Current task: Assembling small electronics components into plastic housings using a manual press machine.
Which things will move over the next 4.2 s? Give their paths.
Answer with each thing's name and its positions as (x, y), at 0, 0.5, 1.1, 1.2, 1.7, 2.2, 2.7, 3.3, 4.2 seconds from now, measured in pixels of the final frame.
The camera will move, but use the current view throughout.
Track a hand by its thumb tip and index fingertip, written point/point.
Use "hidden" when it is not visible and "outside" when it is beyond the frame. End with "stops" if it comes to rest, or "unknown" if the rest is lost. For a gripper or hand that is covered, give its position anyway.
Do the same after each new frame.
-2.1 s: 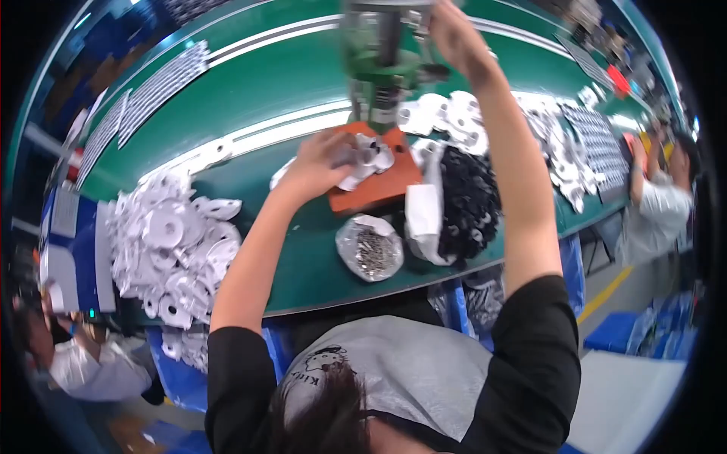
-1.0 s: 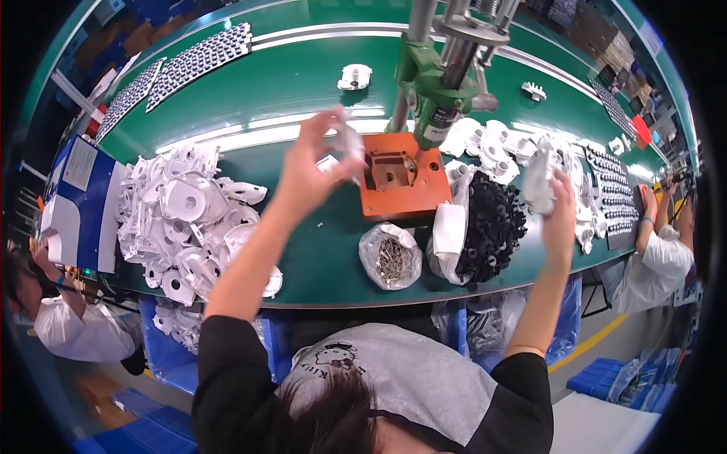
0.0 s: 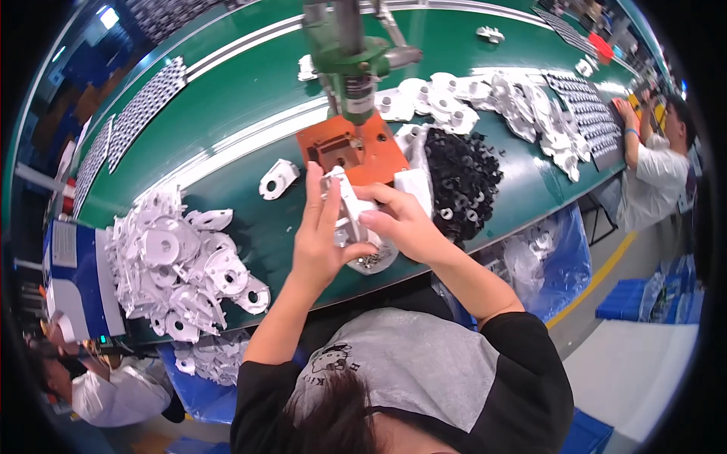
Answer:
white plastic housing with tube: (353, 208) (340, 172) (342, 153) (348, 149) (353, 150) (345, 147) stops
flat white plastic cover: (337, 208) (337, 183) hidden hidden hidden hidden hidden hidden hidden
small black plastic ring: hidden hidden hidden (510, 144) (365, 134) (358, 142) (361, 144) stops
left hand: (377, 246)/(335, 177) (328, 194)/(315, 177) (329, 174)/(330, 164) (331, 170)/(336, 160) (339, 173)/(342, 164) (343, 174)/(346, 161) (341, 175)/(344, 163) (342, 174)/(345, 163) (363, 173)/(353, 147)
right hand: (359, 217)/(345, 188) (477, 136)/(486, 124) (506, 149)/(509, 150) (509, 147)/(508, 143) (376, 134)/(374, 126) (371, 156)/(367, 142) (365, 239)/(358, 230) (372, 140)/(379, 137) (374, 144)/(369, 135)

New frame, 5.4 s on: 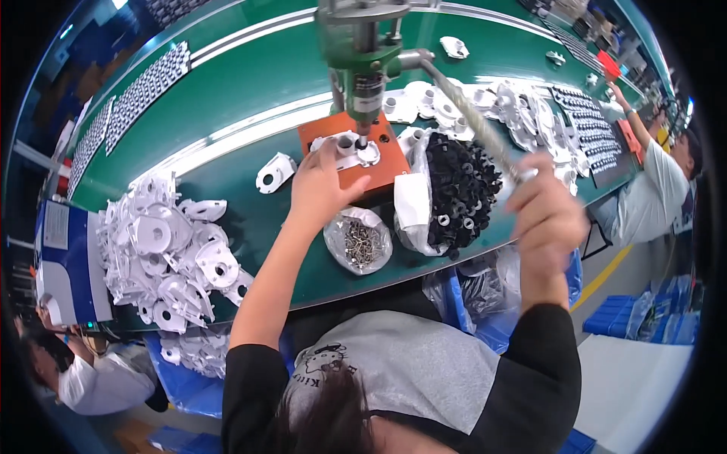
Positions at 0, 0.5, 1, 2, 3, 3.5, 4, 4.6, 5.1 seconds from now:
white plastic housing with tube: (350, 150) (313, 130) (297, 56) stops
white plastic housing with tube: hidden hidden (544, 127) (356, 173) (370, 203) (360, 139) (353, 147) stops
flat white plastic cover: hidden hidden hidden (332, 182) (368, 214) hidden hidden hidden hidden
small black plastic ring: hidden hidden hidden hidden hidden (501, 176) (506, 171) (379, 135) (374, 141)
metal press lever: (475, 119) (416, 25) stops
left hand: (366, 176)/(338, 138) (317, 135)/(306, 118) (227, 146)/(208, 132) (303, 155)/(333, 137) (336, 219)/(346, 196) (353, 159)/(351, 152) (353, 164)/(351, 155) (360, 172)/(359, 155) (366, 193)/(358, 161)
right hand: (534, 216)/(521, 209) (475, 65)/(476, 44) (551, 138)/(555, 128) (371, 173)/(357, 141) (400, 205)/(376, 192) (499, 177)/(504, 172) (508, 171)/(510, 167) (381, 130)/(382, 130) (373, 135)/(370, 131)

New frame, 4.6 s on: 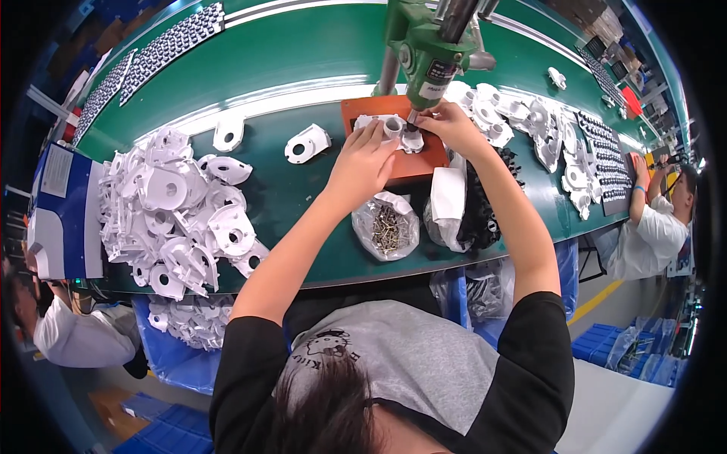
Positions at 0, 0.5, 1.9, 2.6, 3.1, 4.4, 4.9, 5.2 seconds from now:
white plastic housing with tube: (392, 129) (374, 132) (383, 133) (385, 127) (420, 110) (421, 118) (329, 45) (329, 45)
small black plastic ring: (412, 125) (407, 130) (407, 129) (410, 127) (400, 131) (378, 109) hidden hidden
small metal pin: hidden hidden (424, 134) (411, 124) (400, 130) hidden hidden hidden
left hand: (391, 158)/(393, 140) (395, 180)/(391, 146) (395, 178)/(393, 144) (397, 177)/(395, 143) (389, 180)/(384, 147) (362, 124)/(358, 109) (270, 88)/(241, 71) (254, 120)/(227, 118)
right hand: (416, 120)/(415, 120) (408, 124)/(404, 120) (430, 139)/(429, 136) (415, 126)/(414, 118) (437, 121)/(427, 122) (489, 8)/outside (551, 137)/(556, 135) (570, 141)/(575, 138)

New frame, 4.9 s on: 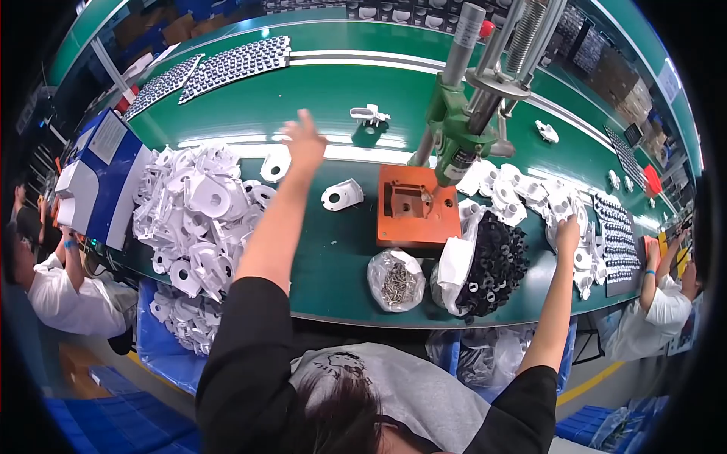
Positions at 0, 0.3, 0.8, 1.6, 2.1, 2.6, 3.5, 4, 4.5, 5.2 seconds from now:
flat white plastic cover: (275, 166) (285, 175) (400, 221) (379, 234) (417, 234) (460, 254) hidden hidden hidden hidden
white plastic housing with tube: hidden (580, 221) (436, 240) (404, 230) (416, 229) (429, 238) (423, 199) (421, 200) stops
small black plastic ring: hidden hidden hidden hidden hidden hidden (523, 221) (436, 196) (432, 200) (431, 200)
left hand: (321, 136)/(299, 113) (301, 161)/(278, 152) (389, 197)/(397, 186) (369, 208)/(386, 203) (386, 251)/(383, 201) (401, 241)/(413, 220) (406, 211)/(413, 205) (406, 220)/(412, 210) (404, 217)/(411, 205) (400, 215)/(409, 206)
right hand: (565, 220)/(570, 218) (582, 224)/(587, 221) (457, 234)/(452, 220) (427, 226)/(421, 208) (429, 233)/(419, 225) (444, 235)/(434, 231) (523, 221)/(523, 212) (439, 198)/(441, 193) (435, 207)/(440, 203) (429, 241)/(426, 238)

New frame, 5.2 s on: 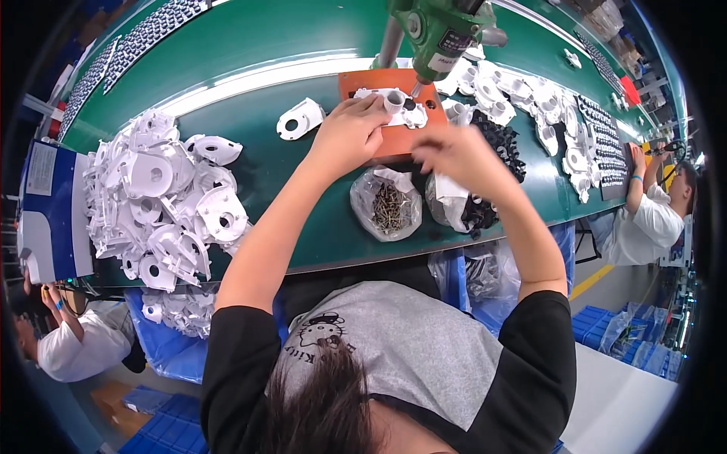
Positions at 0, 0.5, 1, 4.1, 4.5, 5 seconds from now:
white plastic housing with tube: (394, 107) (397, 106) (398, 106) (393, 104) (347, 89) (353, 128)
small black plastic ring: (409, 104) (409, 104) (409, 104) (409, 104) (359, 72) (358, 86)
small metal pin: hidden (416, 95) (417, 98) hidden hidden (353, 93)
metal press lever: hidden hidden hidden (564, 32) (500, 5) (500, 5)
left hand: (377, 127)/(385, 115) (378, 129)/(390, 115) (379, 128)/(390, 115) (400, 118)/(394, 84) (357, 103)/(345, 63) (372, 138)/(344, 82)
right hand: (420, 152)/(416, 149) (415, 100)/(414, 85) (420, 102)/(420, 91) (666, 84)/(645, 48) (516, 59)/(513, 46) (534, 148)/(543, 139)

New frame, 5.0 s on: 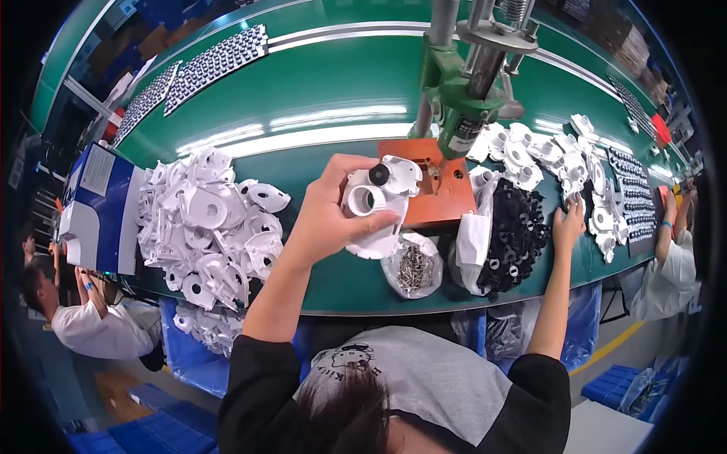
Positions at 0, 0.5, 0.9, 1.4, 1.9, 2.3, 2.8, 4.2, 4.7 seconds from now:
flat white plastic cover: hidden (337, 201) (390, 208) (448, 216) (493, 224) (380, 230) (404, 246) hidden hidden
white plastic housing with tube: (377, 204) (347, 190) (429, 242) (390, 249) (500, 227) (370, 230) (393, 249) (429, 225) (423, 174)
small black plastic ring: (378, 174) (408, 195) (429, 211) (405, 209) (377, 207) (352, 205) (383, 224) hidden hidden
left hand: (391, 214)/(372, 163) (335, 187)/(381, 172) (430, 229)/(412, 221) (374, 220)/(376, 217) (224, 218)/(246, 222) (351, 205)/(354, 187) (380, 226)/(383, 209) (396, 242)/(390, 207) (409, 187)/(406, 182)
right hand: (561, 208)/(570, 198) (571, 213)/(577, 201) (424, 266)/(437, 194) (389, 254)/(385, 214) (499, 218)/(481, 181) (363, 243)/(370, 173) (390, 258)/(397, 201) (439, 238)/(447, 198) (469, 245)/(471, 222)

